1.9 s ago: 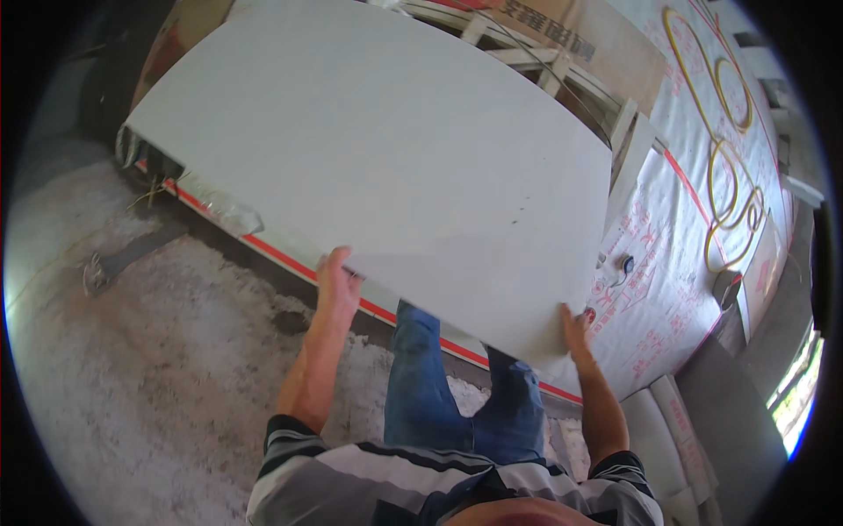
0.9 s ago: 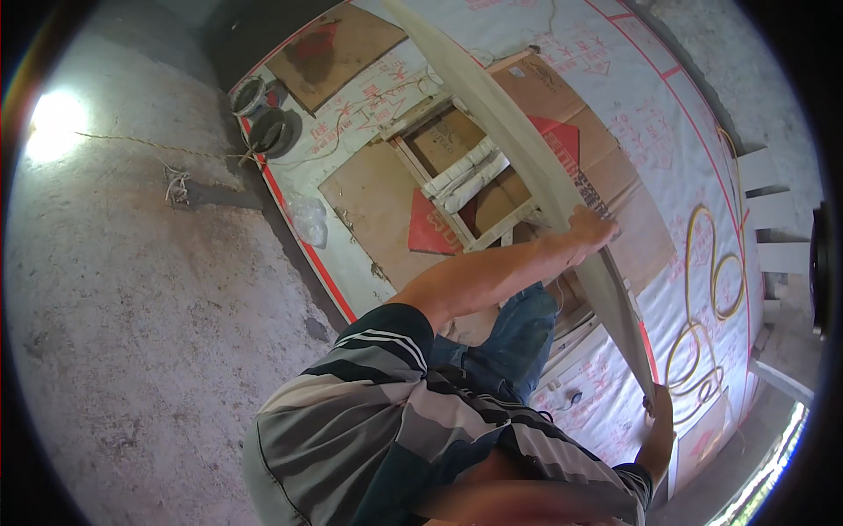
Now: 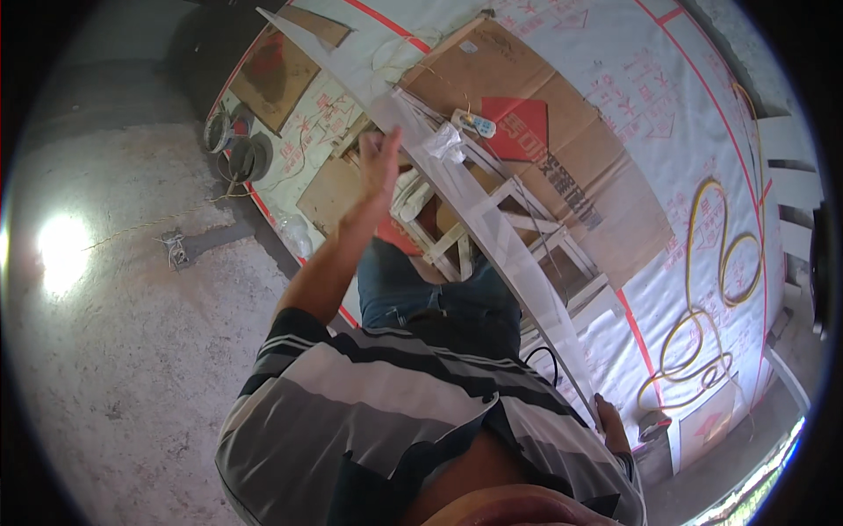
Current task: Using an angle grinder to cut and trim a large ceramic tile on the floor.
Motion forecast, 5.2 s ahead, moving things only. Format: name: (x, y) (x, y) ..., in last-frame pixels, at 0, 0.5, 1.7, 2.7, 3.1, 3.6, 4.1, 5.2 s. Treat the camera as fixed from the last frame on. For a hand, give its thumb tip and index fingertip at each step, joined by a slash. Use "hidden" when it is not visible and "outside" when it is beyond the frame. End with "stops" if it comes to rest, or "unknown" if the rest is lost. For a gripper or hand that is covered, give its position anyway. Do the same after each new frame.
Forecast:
large white ceramic tile: (464, 204) (443, 176) (394, 123) (212, 94) (168, 85) (191, 36) (189, 32) (167, 28)
left hand: (401, 135)/(390, 140) (378, 115)/(371, 129) (238, 21)/(259, 21) (141, 102)/(152, 96) (95, 148)/(101, 133) (106, 133)/(115, 124) (116, 135)/(125, 127) (109, 119)/(116, 112)
right hand: (598, 394)/(596, 410) (600, 403)/(598, 410) (607, 411)/(602, 413) (683, 264)/(688, 278) (636, 87)/(649, 106) outside outside outside

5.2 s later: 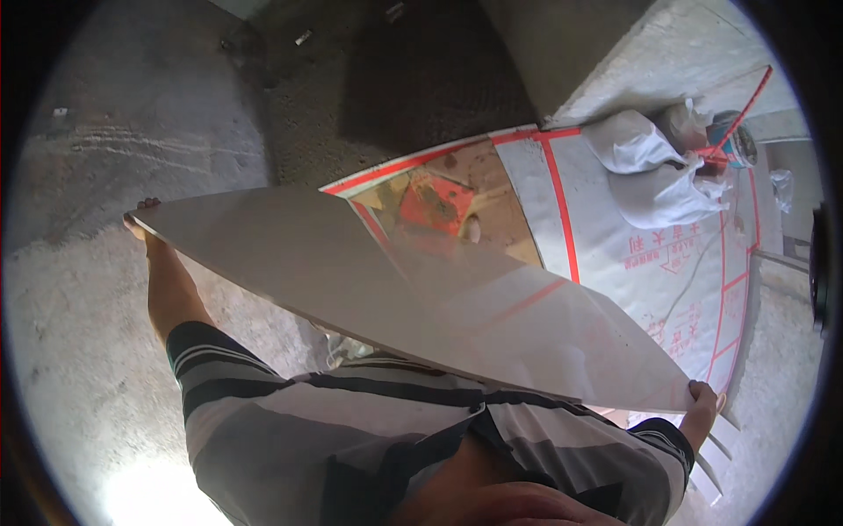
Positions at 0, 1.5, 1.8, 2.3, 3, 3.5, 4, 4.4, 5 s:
large white ceramic tile: (415, 300) (363, 171) (355, 165) (364, 174) (313, 109) (350, 103) outside outside outside
left hand: (126, 216)/(141, 204) (169, 63)/(186, 58) (167, 76)/(183, 69) (163, 105)/(177, 97) (194, 33)/(210, 29) outside outside outside outside
right hand: (697, 385)/(695, 385) (611, 428)/(612, 444) (631, 423)/(632, 439) (655, 404)/(656, 421) (604, 450)/(597, 452) unknown

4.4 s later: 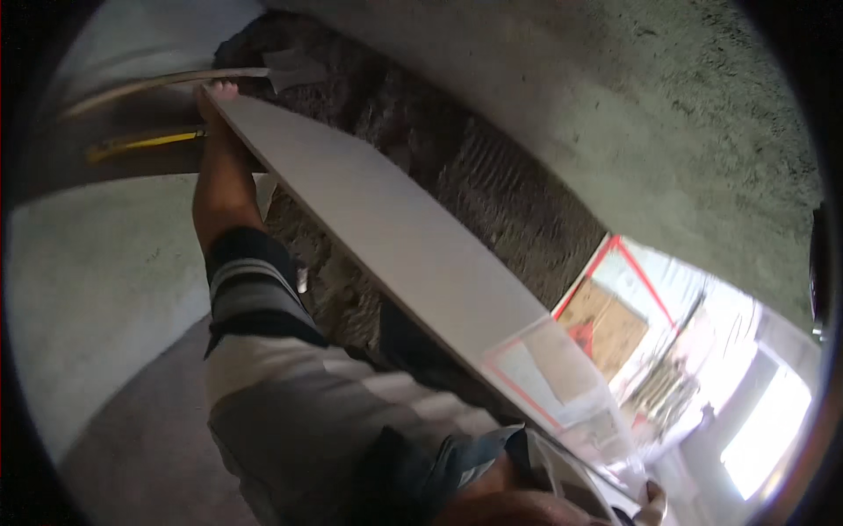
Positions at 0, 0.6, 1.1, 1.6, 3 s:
large white ceramic tile: (428, 263) (354, 251) (352, 298) (319, 349) (350, 396)
left hand: (196, 85)/(214, 82) outside outside outside outside
right hand: (647, 473)/(654, 468) (502, 518)/(500, 515) (421, 503)/(419, 506) (380, 520)/(378, 512) (378, 524)/(375, 518)

